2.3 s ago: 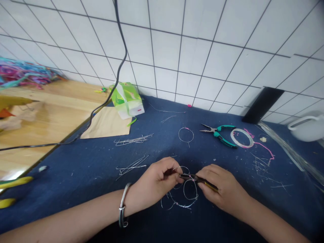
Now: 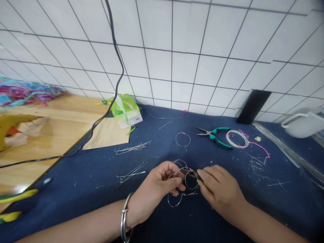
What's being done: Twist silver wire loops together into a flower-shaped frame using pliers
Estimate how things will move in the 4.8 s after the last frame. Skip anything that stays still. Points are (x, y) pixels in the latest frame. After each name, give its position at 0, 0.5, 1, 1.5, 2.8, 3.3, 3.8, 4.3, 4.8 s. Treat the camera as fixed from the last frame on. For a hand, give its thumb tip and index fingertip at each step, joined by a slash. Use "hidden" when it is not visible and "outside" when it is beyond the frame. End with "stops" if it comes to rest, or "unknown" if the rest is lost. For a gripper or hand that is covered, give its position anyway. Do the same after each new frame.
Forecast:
yellow-handled needle-nose pliers: (197, 175) (197, 179) (197, 181) (198, 179) (197, 185) (197, 182) (197, 182) (198, 175) (194, 177)
silver wire flower frame: (182, 183) (179, 182) (178, 184) (175, 187) (175, 192) (174, 189) (173, 191) (178, 195) (180, 196)
left hand: (183, 178)/(181, 176) (181, 182)/(177, 177) (177, 186)/(175, 182) (179, 184)/(180, 185) (179, 192)/(178, 192) (178, 187)/(176, 180) (178, 190)/(176, 186) (181, 195)/(181, 189) (181, 200)/(181, 191)
right hand: (202, 182)/(197, 174) (200, 183)/(195, 177) (200, 186)/(194, 180) (201, 185)/(195, 180) (198, 187)/(193, 184) (200, 186)/(194, 182) (199, 185)/(193, 182) (194, 187)/(195, 182) (190, 188)/(190, 182)

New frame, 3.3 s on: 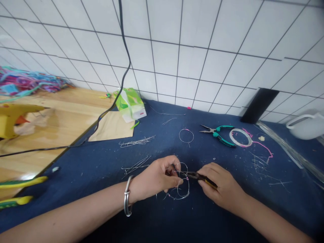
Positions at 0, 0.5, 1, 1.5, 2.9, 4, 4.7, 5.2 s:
yellow-handled needle-nose pliers: (200, 177) (200, 177) (202, 171) (198, 172) (201, 173) (201, 175) (200, 178) (198, 179)
silver wire flower frame: (178, 182) (177, 184) (182, 188) (184, 189) (185, 187) (179, 182) (178, 184) (177, 184)
left hand: (182, 181)/(180, 174) (182, 184)/(180, 180) (185, 188)/(184, 183) (186, 193)/(185, 185) (181, 194)/(185, 185) (177, 184)/(178, 182) (181, 182)/(183, 185) (175, 186)/(176, 186)
right hand: (203, 181)/(198, 177) (203, 181)/(197, 177) (198, 181)/(199, 177) (194, 182)/(194, 176) (196, 182)/(196, 178) (204, 179)/(199, 177) (202, 180)/(198, 178) (200, 181)/(197, 181)

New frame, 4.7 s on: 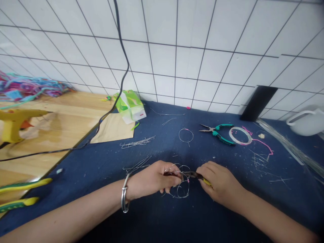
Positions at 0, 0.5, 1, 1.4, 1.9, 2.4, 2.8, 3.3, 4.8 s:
yellow-handled needle-nose pliers: (199, 176) (198, 178) (198, 179) (198, 180) (198, 177) (186, 156) (186, 155) (187, 157) (187, 158)
silver wire flower frame: (178, 182) (177, 183) (177, 184) (177, 186) (178, 183) (170, 162) (173, 162) (172, 164) (171, 166)
left hand: (181, 180)/(182, 183) (175, 184)/(176, 185) (173, 184)/(175, 187) (174, 185)/(176, 188) (174, 181)/(177, 183) (169, 162)/(169, 163) (170, 160)/(169, 161) (169, 164)/(168, 164) (170, 168)/(169, 167)
right hand: (202, 178)/(197, 177) (200, 180)/(197, 179) (200, 180)/(196, 179) (200, 181)/(195, 179) (199, 179)/(196, 177) (191, 158)/(187, 155) (191, 157)/(187, 153) (193, 159)/(187, 154) (191, 160)/(187, 157)

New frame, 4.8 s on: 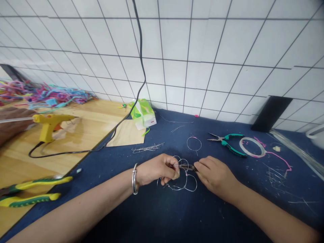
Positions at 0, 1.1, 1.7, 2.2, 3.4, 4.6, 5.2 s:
silver wire flower frame: (179, 175) (178, 178) (178, 182) (178, 179) (179, 180) (179, 179) (181, 174)
left hand: (178, 177)/(178, 176) (178, 179)/(178, 178) (175, 182)/(177, 181) (178, 180)/(178, 179) (177, 180)/(178, 180) (182, 177)/(182, 176) (183, 163)/(183, 170)

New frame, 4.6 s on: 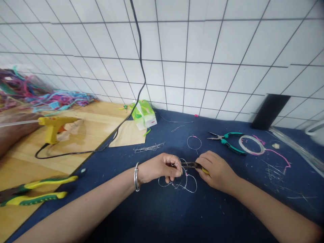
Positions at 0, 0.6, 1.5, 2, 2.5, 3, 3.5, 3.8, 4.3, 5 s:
silver wire flower frame: (179, 176) (181, 171) (188, 173) (187, 171) (191, 174) (190, 173) (193, 172) (189, 175) (191, 173) (198, 167)
left hand: (182, 174)/(182, 174) (183, 160)/(183, 168) (184, 163)/(188, 165) (184, 159)/(189, 163) (188, 165)/(192, 168) (189, 167)/(195, 165) (188, 173)/(185, 174) (184, 171)/(182, 173) (187, 169)/(187, 173) (198, 181)/(200, 177)
right hand: (199, 168)/(196, 165) (200, 167)/(197, 163) (199, 167)/(197, 171) (202, 174)/(200, 169) (202, 159)/(203, 158) (195, 173)/(195, 170) (199, 170)/(202, 177) (195, 179)/(197, 184) (198, 170)/(198, 175) (199, 163)/(201, 171)

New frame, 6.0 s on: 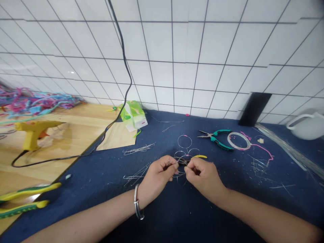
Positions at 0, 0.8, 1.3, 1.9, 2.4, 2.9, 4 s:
silver wire flower frame: (183, 164) (180, 170) (177, 167) (178, 168) (178, 170) (181, 168) (177, 169)
left hand: (179, 165)/(179, 169) (175, 165)/(176, 170) (174, 164)/(174, 168) (176, 162)/(176, 162) (179, 169)/(182, 161) (178, 173)/(178, 155) (173, 162)/(172, 165)
right hand: (188, 168)/(192, 175) (188, 176)/(187, 178) (189, 168)/(182, 162) (188, 168)/(181, 164) (187, 175)/(183, 174) (188, 169)/(184, 170) (187, 171)/(183, 171)

